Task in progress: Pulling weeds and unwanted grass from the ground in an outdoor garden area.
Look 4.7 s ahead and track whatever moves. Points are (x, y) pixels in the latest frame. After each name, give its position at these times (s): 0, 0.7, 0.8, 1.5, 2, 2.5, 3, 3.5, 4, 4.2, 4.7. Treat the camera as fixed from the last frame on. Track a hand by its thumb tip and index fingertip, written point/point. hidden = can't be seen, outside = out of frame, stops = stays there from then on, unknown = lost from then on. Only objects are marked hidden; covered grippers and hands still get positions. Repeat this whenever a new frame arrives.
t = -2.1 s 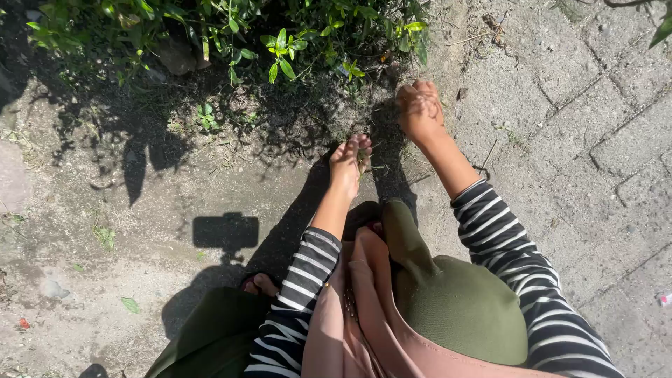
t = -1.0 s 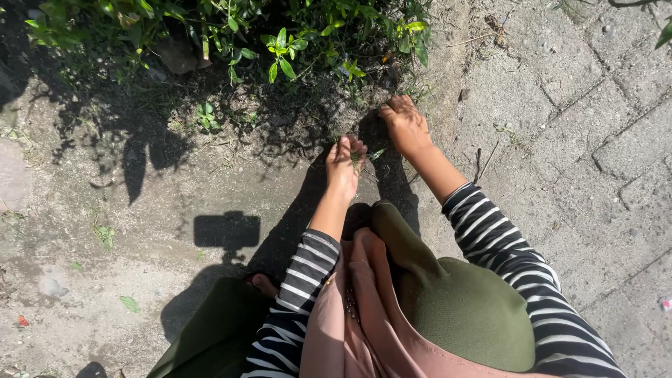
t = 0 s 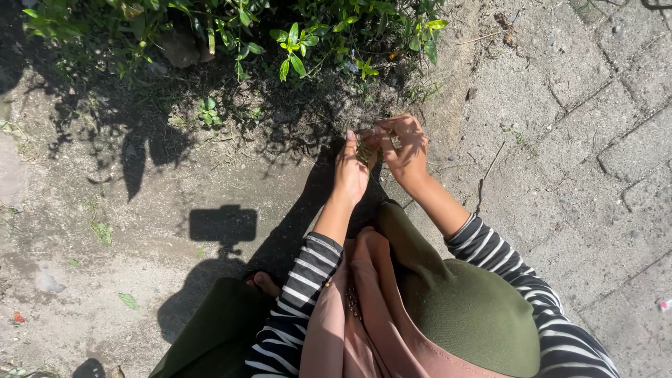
bunch of grass and weeds: (366, 153) (358, 163) (357, 161) (367, 164) (395, 157) (372, 159) (360, 164) (368, 170) (362, 164) (365, 166) (351, 156)
left hand: (345, 135)/(363, 136) (339, 141)/(348, 143) (339, 140)/(339, 138) (355, 136)/(367, 143) (394, 125)/(404, 135) (363, 132)/(374, 136) (346, 144)/(351, 154) (364, 151)/(372, 158) (357, 149)/(368, 159) (357, 151)/(367, 155) (339, 140)/(339, 144)
right hand: (378, 128)/(381, 126) (385, 131)/(377, 127) (392, 124)/(384, 122) (373, 156)/(372, 136) (425, 104)/(416, 94) (422, 106)/(424, 104) (387, 161)/(401, 125) (420, 154)/(413, 144) (420, 161)/(419, 151) (445, 140)/(441, 133) (360, 169)/(365, 142)

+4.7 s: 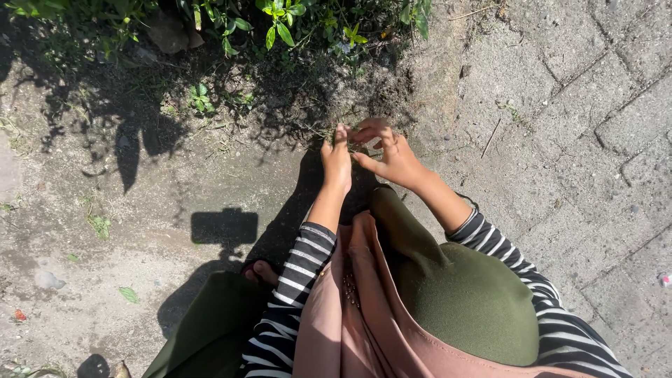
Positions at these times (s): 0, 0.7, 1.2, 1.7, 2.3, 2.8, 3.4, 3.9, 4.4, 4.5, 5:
bunch of grass and weeds: (350, 143) (355, 145) (357, 146) (357, 148) (307, 137) (290, 132) (305, 134) (302, 135) (308, 132) (308, 129) (314, 128)
left hand: (337, 128)/(337, 132) (347, 135)/(360, 142) (345, 132)/(358, 141) (347, 134)/(360, 136) (281, 113)/(292, 111) (267, 119)/(279, 112) (284, 118)/(298, 110) (280, 126)/(288, 119) (291, 119)/(299, 114) (294, 115)/(303, 107) (302, 110)/(308, 115)
right hand: (359, 154)/(364, 125) (393, 133)/(384, 126) (388, 137)/(384, 135) (392, 121)/(393, 115) (337, 106)/(338, 100) (325, 74)/(319, 67) (321, 77)/(312, 82) (313, 98)/(308, 81) (322, 72)/(313, 75) (319, 85)/(311, 85) (352, 58)/(348, 46)

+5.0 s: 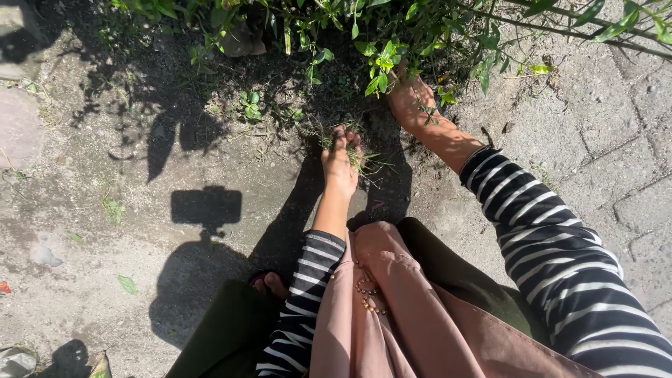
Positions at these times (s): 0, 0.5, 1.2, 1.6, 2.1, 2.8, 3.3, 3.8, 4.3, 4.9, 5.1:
bunch of grass and weeds: (350, 150) (352, 152) (336, 153) (340, 155) (334, 167) (312, 168) (324, 169) (294, 164) (188, 79) (237, 125) (256, 152)
left hand: (344, 131)/(345, 135) (340, 133)/(343, 131) (318, 133)/(327, 133) (319, 139)/(325, 126) (314, 151)/(326, 146) (286, 155)/(294, 148) (302, 151)/(310, 147) (277, 142)/(288, 136) (187, 82)/(197, 85) (238, 120)/(250, 121) (243, 132)/(257, 138)
right hand: (396, 88)/(395, 76) (362, 115)/(359, 117) (341, 96)/(336, 88) (345, 156)/(341, 141) (353, 170)/(344, 161) (335, 133)/(328, 117) (340, 105)/(336, 106) (300, 174)/(289, 163) (270, 122)/(272, 112) (334, 82)/(331, 75) (313, 91)/(317, 60)

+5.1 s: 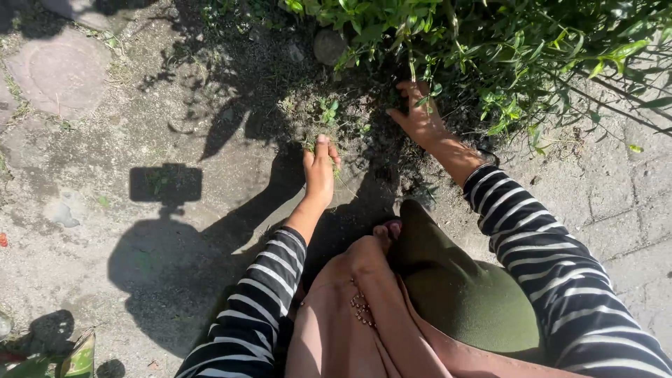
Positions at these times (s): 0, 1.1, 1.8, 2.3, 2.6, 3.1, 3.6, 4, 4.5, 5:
bunch of grass and weeds: (328, 155) (366, 144) (354, 142) (354, 141) (357, 143) (357, 145) (355, 134) (349, 119) (348, 120) (342, 119)
left hand: (322, 134)/(330, 143) (361, 125)/(360, 124) (342, 118)/(352, 112) (346, 119)/(354, 115) (349, 119)/(358, 116) (351, 124)/(357, 122) (343, 115)/(355, 111) (341, 98)/(350, 98) (341, 98)/(351, 98) (333, 100)/(341, 95)
right hand: (390, 112)/(401, 86) (377, 135)/(376, 134) (388, 107)/(401, 86) (381, 92)/(382, 91) (376, 110)/(376, 109) (373, 113)/(378, 98) (360, 135)/(364, 131) (376, 68)/(393, 52) (374, 63)/(376, 58) (374, 73)/(369, 73)

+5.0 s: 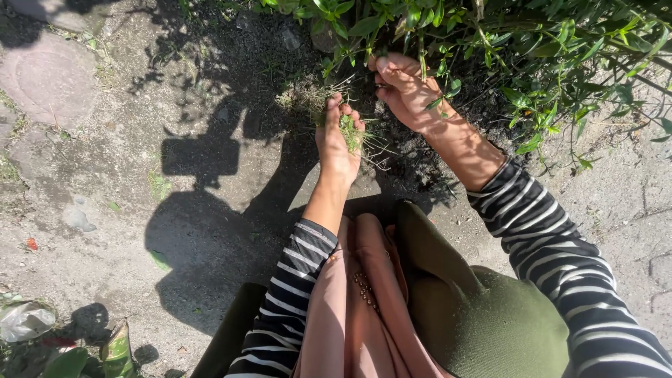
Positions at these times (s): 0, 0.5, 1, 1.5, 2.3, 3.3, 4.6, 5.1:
bunch of grass and weeds: (344, 123) (347, 130) (345, 136) (346, 136) (378, 156) (332, 161) (245, 156) (276, 153)
left hand: (332, 103)/(342, 94) (327, 99)/(343, 94) (327, 112)/(340, 101) (332, 112)/(341, 105) (373, 130)/(382, 128) (313, 136)/(322, 130) (218, 144)/(226, 139) (256, 135)/(266, 126)
right hand: (380, 66)/(375, 64) (379, 100)/(359, 105) (375, 137)/(345, 127) (407, 126)/(398, 119) (439, 97)/(459, 82) (356, 180)/(346, 167) (310, 112)/(301, 115) (313, 102)/(308, 103)

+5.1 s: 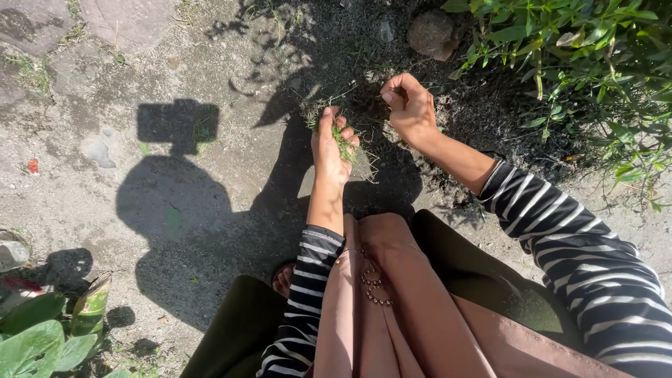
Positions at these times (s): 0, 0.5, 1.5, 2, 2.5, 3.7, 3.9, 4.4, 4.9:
bunch of grass and weeds: (338, 135) (344, 141) (325, 138) (336, 138) (327, 136) (347, 146) (334, 140) (335, 142) (350, 139)
left hand: (327, 111)/(335, 107) (337, 111)/(347, 117) (314, 117)/(321, 118) (324, 112)/(334, 113) (312, 111)/(320, 114) (336, 112)/(355, 118) (325, 114)/(337, 120) (326, 118)/(335, 121) (336, 111)/(356, 119)
right hand: (391, 95)/(385, 95) (346, 119)/(354, 112) (378, 84)/(372, 83) (347, 122)/(344, 102) (370, 127)/(372, 112) (347, 131)/(347, 123) (367, 107)/(351, 87) (375, 102)/(367, 95) (355, 101)/(355, 97)

